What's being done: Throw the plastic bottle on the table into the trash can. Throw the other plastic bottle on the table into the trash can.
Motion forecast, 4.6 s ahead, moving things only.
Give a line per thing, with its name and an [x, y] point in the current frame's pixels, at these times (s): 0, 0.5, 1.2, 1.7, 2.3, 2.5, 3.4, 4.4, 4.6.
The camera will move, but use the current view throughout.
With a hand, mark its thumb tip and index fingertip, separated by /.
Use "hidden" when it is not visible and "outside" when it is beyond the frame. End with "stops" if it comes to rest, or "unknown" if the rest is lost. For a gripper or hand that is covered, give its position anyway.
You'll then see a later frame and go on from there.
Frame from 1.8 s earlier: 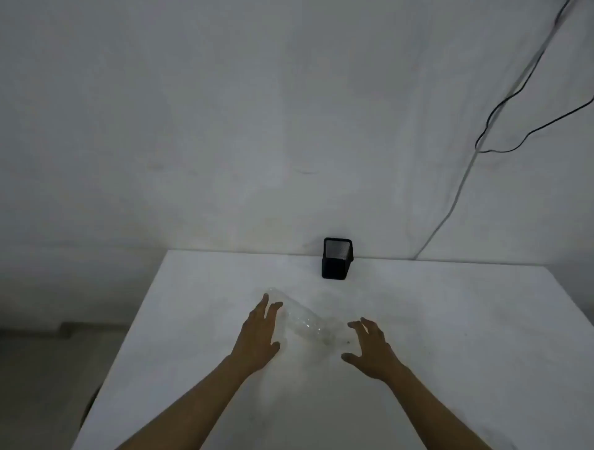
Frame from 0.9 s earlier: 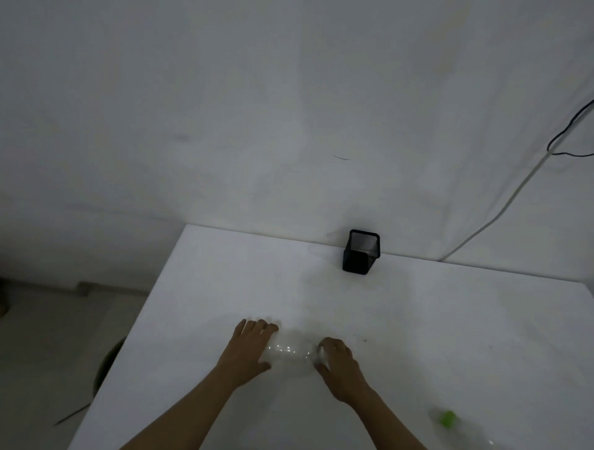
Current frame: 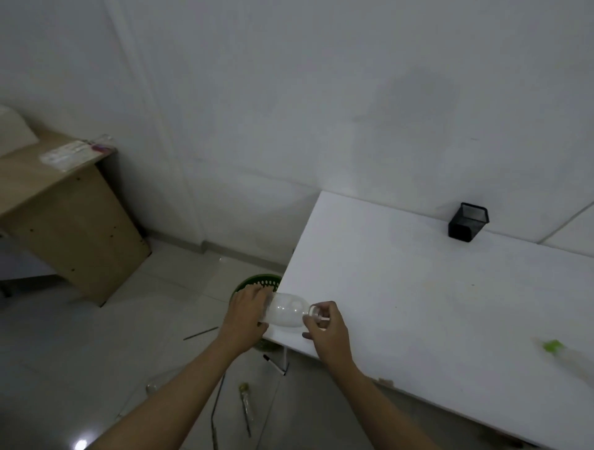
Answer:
clear plastic bottle with white neck: [288, 311] [231, 312] [230, 313] [252, 318] [254, 316] [248, 316] hidden hidden hidden
left hand: [269, 324]/[270, 287] [225, 323]/[222, 307] [212, 326]/[216, 321] [244, 322]/[246, 315] [251, 322]/[252, 306] [244, 316]/[247, 305] [254, 275]/[260, 259] [571, 399]/[573, 376] outside
right hand: [305, 316]/[312, 310] [233, 313]/[246, 309] [232, 326]/[242, 322] [256, 320]/[261, 319] [255, 321]/[261, 310] [246, 320]/[253, 308] [261, 277]/[265, 251] outside outside

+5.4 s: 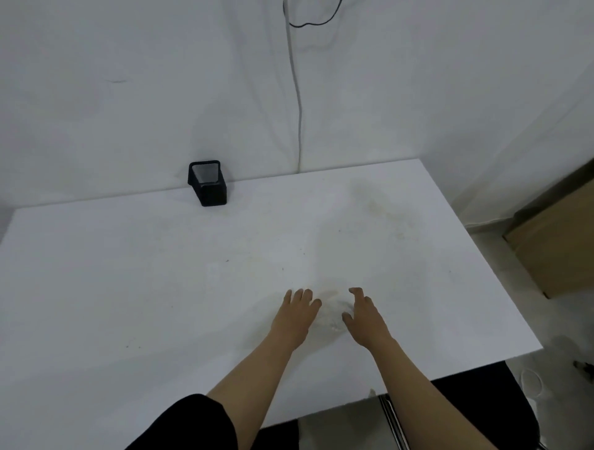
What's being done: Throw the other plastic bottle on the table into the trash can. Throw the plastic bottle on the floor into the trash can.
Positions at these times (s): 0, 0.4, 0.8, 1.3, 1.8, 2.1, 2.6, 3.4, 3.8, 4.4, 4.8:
clear plastic bottle with green cap: [329, 311] [283, 322] [197, 380] outside outside outside outside [5, 436] [5, 436] hidden hidden
left hand: [297, 318]/[313, 297] [261, 351]/[259, 326] [168, 433]/[163, 399] outside outside outside outside outside/[1, 432] outside outside outside
right hand: [345, 312]/[351, 289] [304, 331]/[310, 307] [228, 419]/[232, 380] outside outside outside outside [42, 431]/[45, 439] outside outside outside

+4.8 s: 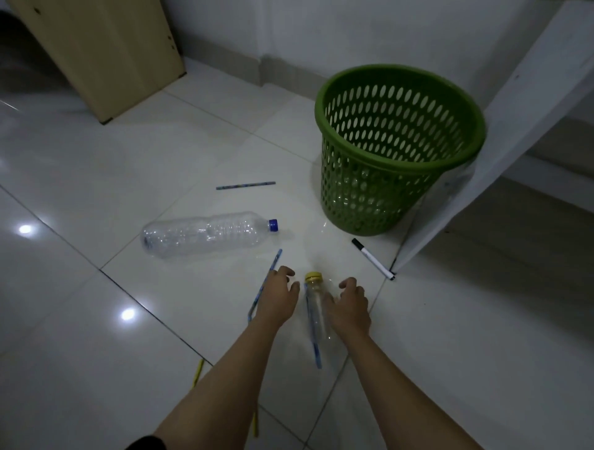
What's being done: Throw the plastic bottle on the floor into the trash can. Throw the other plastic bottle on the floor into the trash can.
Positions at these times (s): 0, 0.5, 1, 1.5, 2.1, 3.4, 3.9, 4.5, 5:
small clear bottle with yellow cap: [319, 307] [313, 284] [306, 170] [395, 133] hidden hidden hidden hidden hidden
large clear bottle with blue cap: [208, 234] [208, 234] [208, 234] [208, 234] [208, 234] [202, 261] [209, 172] [359, 70] [399, 117]
left hand: [296, 281]/[292, 275] [308, 272]/[291, 268] [284, 157]/[281, 163] [376, 158]/[360, 126] [372, 171]/[360, 125] [227, 264]/[241, 227] [225, 208]/[250, 159] [335, 102]/[376, 29] [364, 172]/[364, 117]
right hand: [325, 291]/[340, 286] [309, 298]/[331, 282] [306, 190]/[316, 152] [391, 145]/[415, 109] [378, 144]/[399, 113] [286, 252]/[285, 236] [283, 193]/[290, 168] [394, 97]/[417, 80] [408, 127]/[430, 109]

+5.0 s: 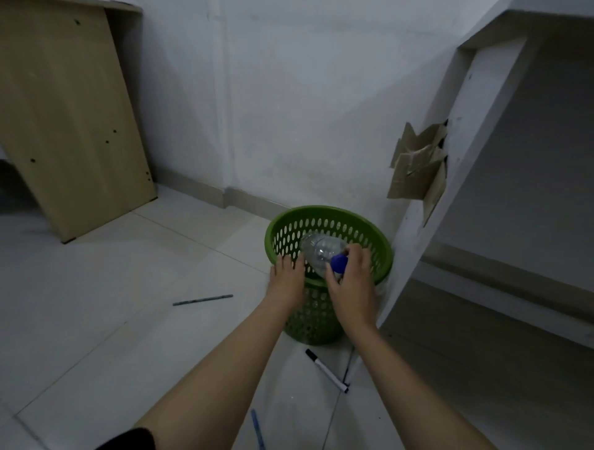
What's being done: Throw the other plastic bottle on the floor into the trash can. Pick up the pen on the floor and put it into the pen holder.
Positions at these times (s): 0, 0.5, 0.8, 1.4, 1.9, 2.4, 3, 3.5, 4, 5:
large clear bottle with blue cap: [324, 253] [327, 263] [320, 273] [326, 273] stops
bunch of pencils and marker pen: [327, 370] [327, 370] [327, 370] [327, 370] [327, 370] [322, 369] [231, 439] outside outside outside
left hand: [304, 293]/[301, 250] [298, 306]/[296, 254] [298, 308]/[295, 254] [299, 316]/[293, 277] [280, 445]/[253, 422] [260, 435]/[252, 439] [232, 442]/[233, 444] outside outside outside
right hand: [329, 264]/[342, 252] [339, 263]/[349, 247] [331, 293]/[328, 259] [325, 342]/[318, 322] [319, 419]/[316, 403] [328, 400]/[323, 382] [231, 449]/[232, 445] outside outside outside

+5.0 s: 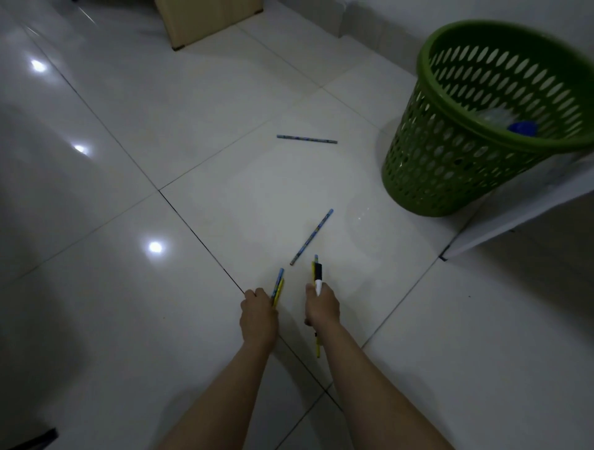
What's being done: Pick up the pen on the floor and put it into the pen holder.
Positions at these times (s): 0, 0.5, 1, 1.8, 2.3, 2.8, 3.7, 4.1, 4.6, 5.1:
bunch of pencils and marker pen: [318, 289] [308, 294] [316, 272] [372, 254] [372, 199] [355, 154] [347, 165] [354, 163] [366, 153] [366, 33]
left hand: [270, 310]/[263, 302] [272, 308]/[269, 303] [301, 279]/[298, 277] [310, 253]/[302, 241] [300, 199]/[295, 199] [299, 156]/[293, 170] [304, 167]/[302, 169] [339, 203]/[332, 209] [326, 185]/[318, 178] [312, 140]/[338, 148]
right hand: [310, 283]/[309, 287] [294, 294]/[298, 302] [312, 279]/[313, 285] [356, 270]/[353, 281] [363, 230]/[360, 241] [346, 201]/[347, 210] [337, 209]/[340, 218] [346, 204]/[342, 213] [348, 188]/[348, 190] [321, 108]/[318, 122]

